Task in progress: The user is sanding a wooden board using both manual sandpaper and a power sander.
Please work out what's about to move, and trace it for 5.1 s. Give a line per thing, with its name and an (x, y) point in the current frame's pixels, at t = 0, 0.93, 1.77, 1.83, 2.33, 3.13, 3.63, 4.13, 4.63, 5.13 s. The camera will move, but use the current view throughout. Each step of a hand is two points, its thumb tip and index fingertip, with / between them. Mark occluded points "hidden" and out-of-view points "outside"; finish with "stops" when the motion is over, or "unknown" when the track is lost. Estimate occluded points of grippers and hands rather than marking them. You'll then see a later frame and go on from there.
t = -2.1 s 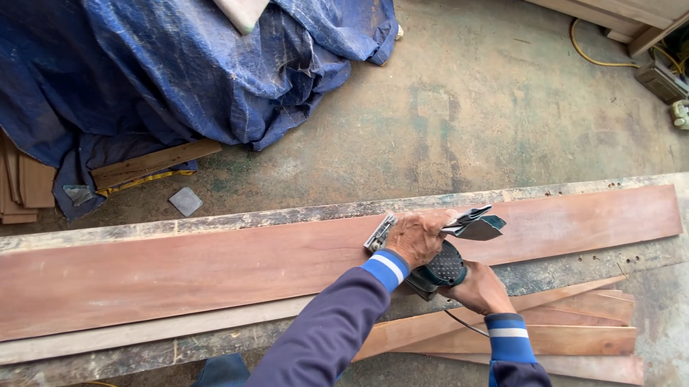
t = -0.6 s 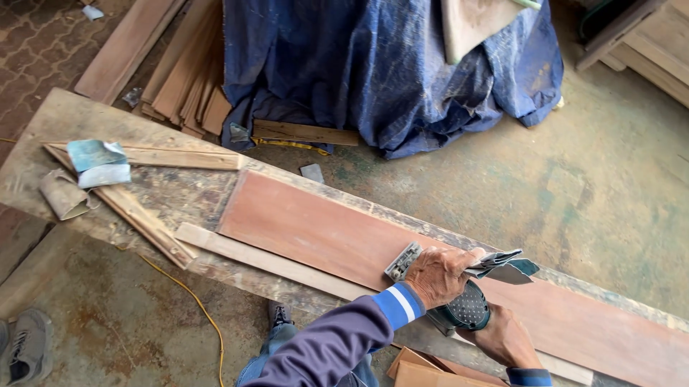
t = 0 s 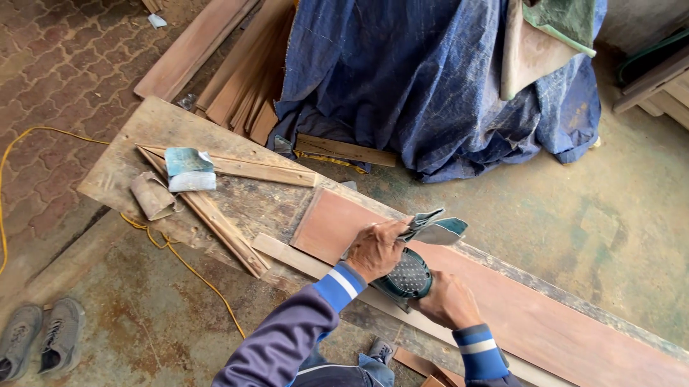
teal power sander: (398, 274) (416, 271) outside outside outside outside outside outside outside outside
larger blue-white sandpaper sheet: (441, 231) (342, 213) (395, 245) (395, 244) (524, 306) (613, 334) (591, 328) (570, 330) (566, 328) (597, 338)
small folded pale sandpaper: (420, 224) (322, 218) (397, 266) (398, 265) (523, 326) (616, 356) (594, 350) (571, 352) (565, 349) (595, 360)
left hand: (407, 235)/(409, 220) (321, 226)/(321, 208) (381, 279)/(400, 252) (381, 279)/(401, 251) (498, 319)/(526, 304) (592, 346)/(614, 336) (571, 336)/(594, 330) (555, 340)/(581, 335) (551, 333)/(575, 330) (574, 344)/(596, 338)
right hand: (410, 299)/(422, 285) (436, 308)/(448, 297) outside outside outside outside outside outside outside outside

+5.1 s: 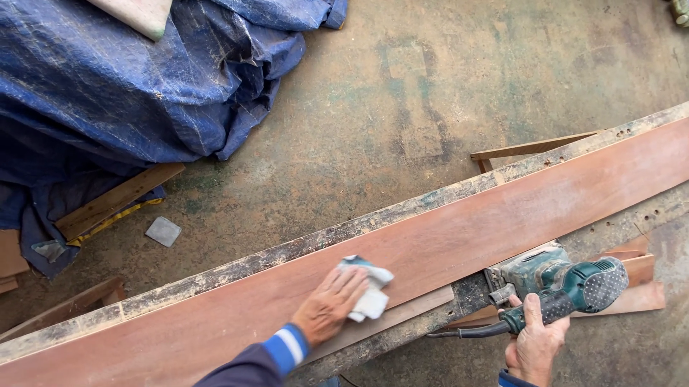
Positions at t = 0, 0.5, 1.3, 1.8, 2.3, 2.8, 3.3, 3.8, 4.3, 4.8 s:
teal power sander: (560, 285) (559, 290) (531, 237) (544, 237) stops
larger blue-white sandpaper sheet: (365, 275) (401, 248) (359, 263) (339, 267) (353, 291) (338, 309) (310, 319) (307, 317) (264, 316) (285, 329)
small folded pale sandpaper: (370, 303) (412, 271) (365, 287) (347, 293) (363, 316) (357, 330) (214, 344) stops
left hand: (347, 302)/(362, 278) (382, 274)/(394, 253) (346, 293)/(359, 265) (325, 294)/(338, 272) (347, 321)/(356, 291) (338, 342)/(344, 311) (202, 352)/(207, 327) (199, 362)/(199, 333) stops
right hand: (532, 298)/(555, 292) (535, 289)/(531, 289) (543, 282)/(540, 267) (504, 287)/(551, 258) (389, 320)/(407, 290) (370, 354)/(375, 341) (298, 358)/(308, 315) (293, 351)/(300, 308) (254, 348)/(273, 300) (285, 346)/(304, 306)

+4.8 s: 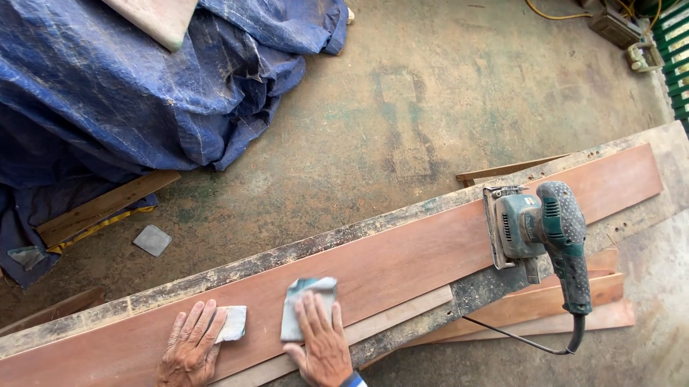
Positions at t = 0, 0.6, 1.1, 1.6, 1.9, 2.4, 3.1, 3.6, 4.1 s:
larger blue-white sandpaper sheet: (308, 307) (416, 281) (417, 290) (298, 303) (401, 251) outside (92, 370) (29, 386) (82, 373)
small folded pale sandpaper: (230, 324) (229, 321) (232, 321) (210, 343) outside outside outside outside outside
left hand: (221, 341)/(221, 311) (220, 338)/(221, 309) (221, 339)/(222, 310) (199, 365)/(200, 335) outside outside outside outside outside
right hand: (308, 324)/(326, 286) (398, 294)/(420, 270) (394, 305)/(419, 279) (293, 330)/(303, 290) (368, 271)/(389, 246) outside outside/(86, 366) outside outside/(56, 382)

